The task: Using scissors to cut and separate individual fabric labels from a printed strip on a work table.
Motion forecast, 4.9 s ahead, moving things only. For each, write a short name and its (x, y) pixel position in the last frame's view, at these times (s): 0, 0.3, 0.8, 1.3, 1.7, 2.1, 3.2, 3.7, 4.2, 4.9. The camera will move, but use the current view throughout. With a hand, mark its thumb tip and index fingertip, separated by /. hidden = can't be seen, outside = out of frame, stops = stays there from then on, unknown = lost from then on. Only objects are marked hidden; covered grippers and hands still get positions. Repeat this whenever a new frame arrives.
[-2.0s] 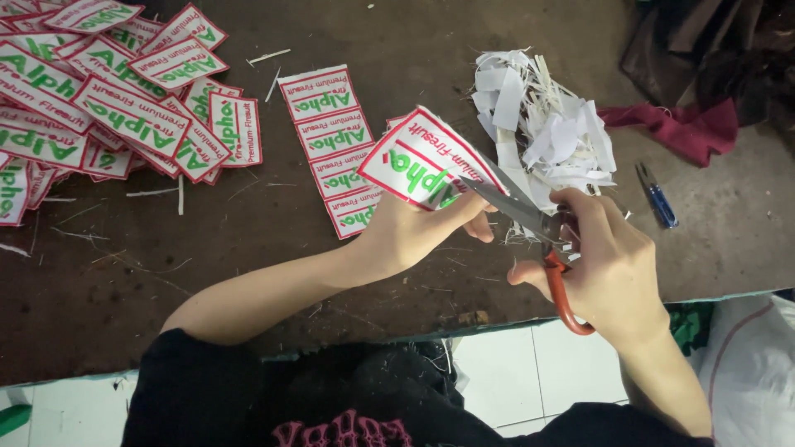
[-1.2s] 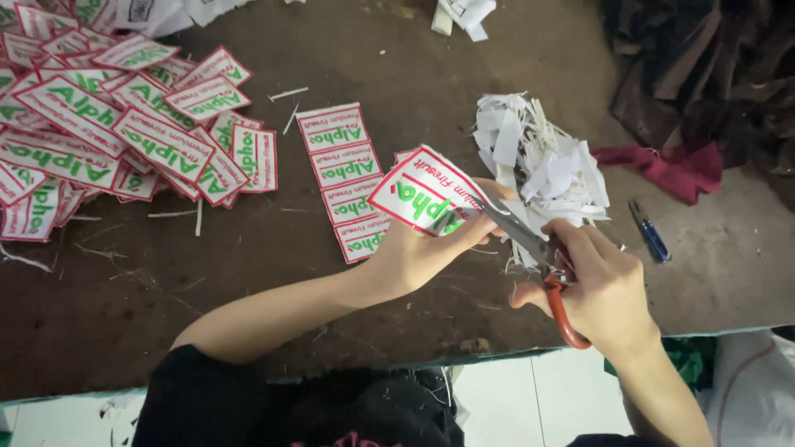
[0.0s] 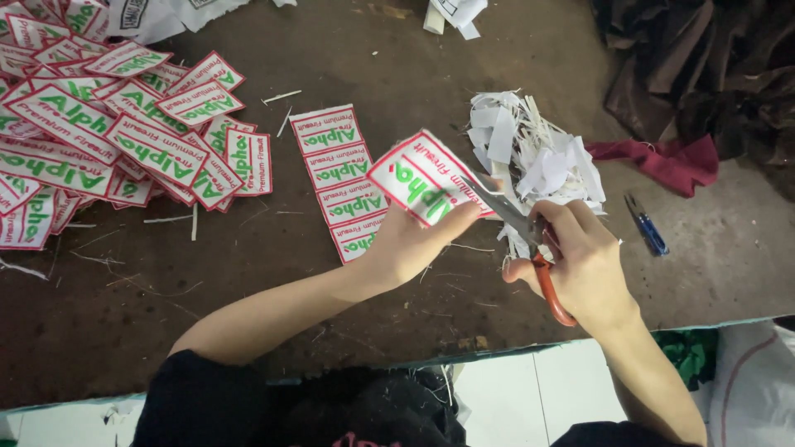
red-bordered Alpha fabric label: (431, 184) (428, 190) (434, 198) (439, 196) (449, 200) (451, 200) (457, 211) (453, 198) (464, 219) (469, 230)
left hand: (478, 220)/(469, 187) (465, 232)/(455, 200) (473, 228)/(460, 217) (457, 210)/(460, 196) (470, 216)/(464, 196) (469, 212)/(464, 202) (474, 216)/(465, 215) (468, 206)/(459, 209) (481, 220)/(473, 224) (472, 205)/(472, 210)
right hand: (496, 281)/(537, 215) (513, 250)/(536, 214) (489, 291)/(532, 222) (487, 274)/(537, 221) (489, 283)/(530, 217) (489, 273)/(534, 215) (483, 282)/(522, 216) (490, 289)/(530, 219) (485, 284)/(527, 223) (484, 285)/(524, 223)

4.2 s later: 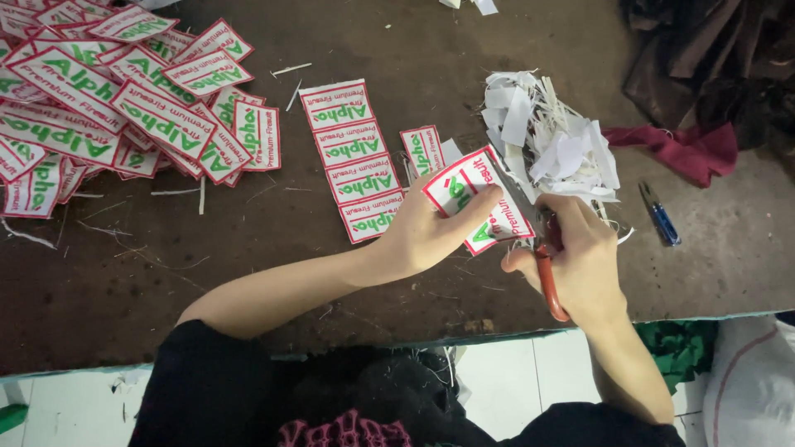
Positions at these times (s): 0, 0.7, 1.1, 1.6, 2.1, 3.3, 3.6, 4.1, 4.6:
orange-handled scissors: (540, 232) (536, 230) (533, 228) (536, 231) (532, 231) (519, 230) (518, 225) (524, 224) (551, 199)
red-bordered Alpha fabric label: (478, 200) (485, 210) (484, 218) (486, 216) (481, 203) (476, 211) (476, 211) (478, 211) (472, 191)
left hand: (497, 201)/(487, 206) (490, 184)/(488, 191) (493, 188)/(488, 197) (496, 189)/(498, 195) (494, 178)/(499, 178) (488, 183)/(490, 179) (493, 187)/(497, 179) (489, 186)/(493, 182) (483, 163)/(476, 171)
right hand: (496, 268)/(541, 207) (495, 268)/(538, 206) (492, 274)/(534, 204) (495, 271)/(532, 202) (492, 271)/(530, 194) (491, 277)/(521, 197) (491, 272)/(523, 199) (497, 270)/(522, 205) (544, 227)/(526, 190)

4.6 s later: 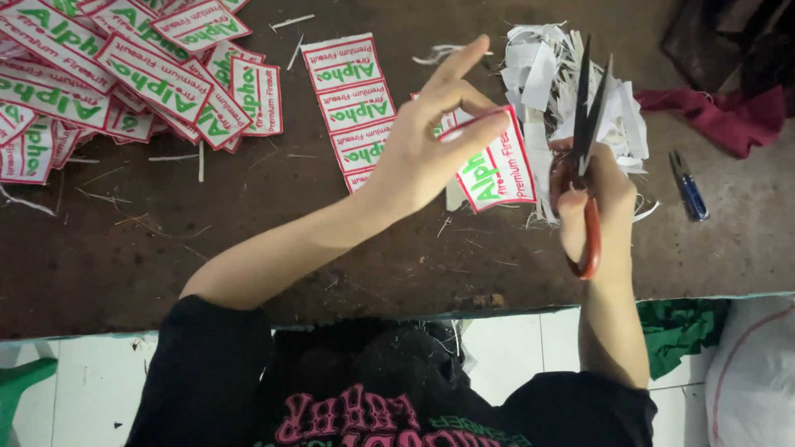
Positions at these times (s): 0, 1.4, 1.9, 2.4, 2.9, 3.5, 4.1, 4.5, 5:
orange-handled scissors: (580, 168) (594, 205) (587, 205) (577, 209) (570, 213) (556, 213) (633, 197) (577, 217) (570, 230)
red-bordered Alpha fabric label: (491, 158) (485, 164) (492, 171) (485, 178) (488, 180) (474, 236) (530, 223) (463, 116) (480, 124)
left hand: (505, 125)/(497, 135) (488, 151)/(513, 151) (499, 165)/(523, 161) (495, 174)/(516, 170) (508, 177)/(506, 183) (502, 187)/(500, 223) (547, 272)/(586, 163) (495, 147)/(507, 161) (523, 174)/(505, 197)
right hand: (571, 200)/(551, 157) (545, 249)/(611, 152) (532, 261)/(587, 173) (531, 270)/(577, 176) (524, 270)/(572, 192) (512, 208)/(517, 177) (573, 201)/(589, 165) (539, 255)/(594, 180) (520, 282)/(573, 191)

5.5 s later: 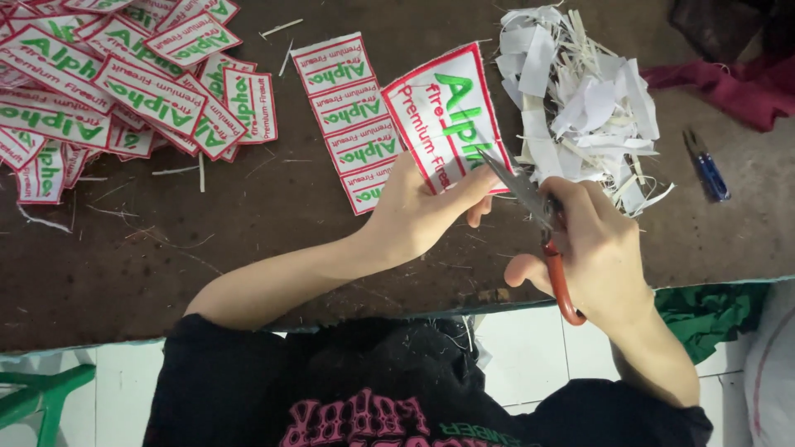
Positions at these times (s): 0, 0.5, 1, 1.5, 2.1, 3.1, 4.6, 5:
orange-handled scissors: (545, 217) (538, 215) (542, 217) (547, 216) (545, 211) (532, 204) (571, 218) (599, 204)
red-bordered Alpha fabric label: (447, 124) (440, 112) (435, 113) (424, 116) (426, 118) (435, 124) (187, 80) (187, 80)
red-bordered Alpha fabric label: (428, 111) (428, 111) (428, 111) (428, 111) (428, 111) (428, 111) (428, 111) (471, 81)
left hand: (495, 170)/(488, 194) (491, 155)/(513, 149) (484, 153)/(512, 155) (473, 155)/(507, 158) (476, 159)/(509, 154) (488, 173)/(484, 150) (280, 116)/(260, 99) (422, 121)/(454, 88)
right hand: (509, 282)/(545, 192) (498, 255)/(552, 189) (507, 254)/(548, 217) (504, 257)/(578, 211) (499, 255)/(564, 222) (482, 239)/(544, 211) (567, 213)/(532, 234) (593, 199)/(556, 222)

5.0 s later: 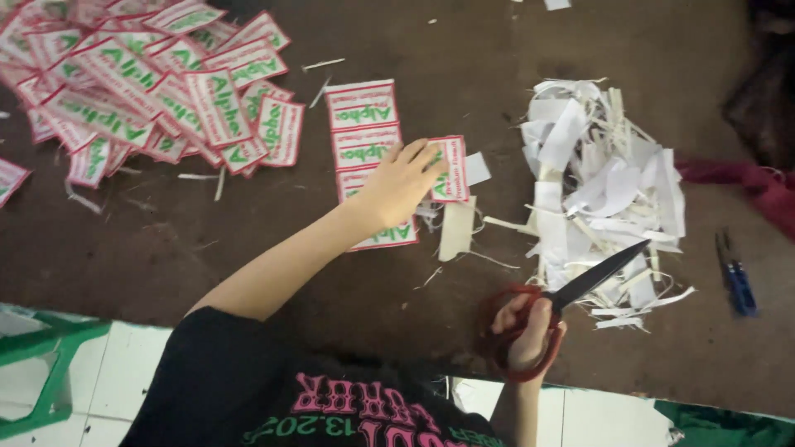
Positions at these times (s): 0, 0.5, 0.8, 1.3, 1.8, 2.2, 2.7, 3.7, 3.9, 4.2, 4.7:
orange-handled scissors: (551, 304) (527, 308) (502, 311) (529, 262) (524, 272) (513, 286) (462, 288) (509, 327) (504, 323) (510, 330) (503, 321)
red-bordered Alpha fabric label: (448, 169) (435, 155) (443, 189) (452, 244) (456, 247) (432, 276) (400, 266) (385, 293) (384, 293) (377, 290) (384, 297)
small white backing paper piece: (477, 169) (463, 180) (452, 190) (423, 214) (383, 202) stops
left hand: (408, 191)/(441, 168) (412, 163)/(427, 154) (415, 184)/(461, 176) (424, 231)/(459, 201) (438, 290)/(481, 239) (412, 269)/(400, 281) (426, 246)/(448, 249) (406, 288)/(430, 290) (408, 288)/(414, 294) (401, 281)/(416, 294) (407, 291)/(417, 299)
right hand: (545, 299)/(511, 313) (522, 302)/(489, 320) (492, 309)/(451, 305) (473, 241)/(472, 242) (482, 246)/(476, 249) (463, 256)/(470, 260) (422, 282)/(414, 287) (460, 369)/(535, 341) (457, 372)/(538, 362) (465, 374)/(536, 363) (456, 356)/(521, 340)

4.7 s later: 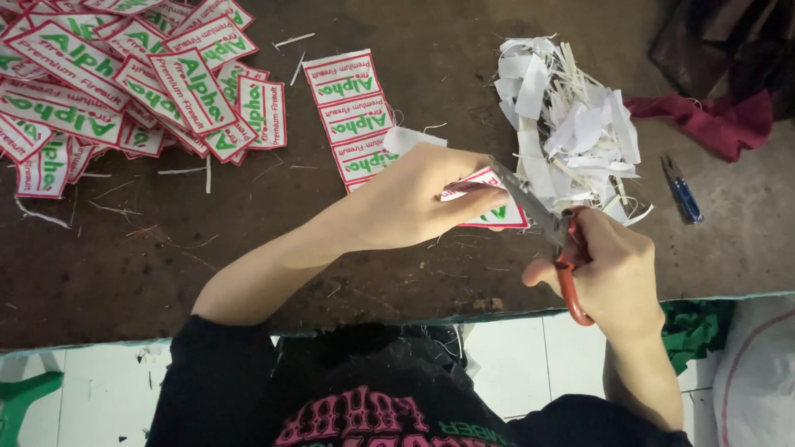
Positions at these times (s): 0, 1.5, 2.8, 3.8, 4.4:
orange-handled scissors: (558, 232) (651, 227) (555, 248) (558, 258) (555, 259)
red-bordered Alpha fabric label: (487, 201) (555, 249) (453, 186) (435, 221) (446, 231)
left hand: (504, 194)/(502, 208) (476, 274)/(556, 235) (491, 190)/(519, 183) (481, 221)/(491, 222) (494, 224)/(497, 223)
right hand: (516, 273)/(576, 247) (500, 247)/(521, 244) (521, 287)/(571, 248) (521, 299)/(587, 262) (518, 305)/(588, 267)

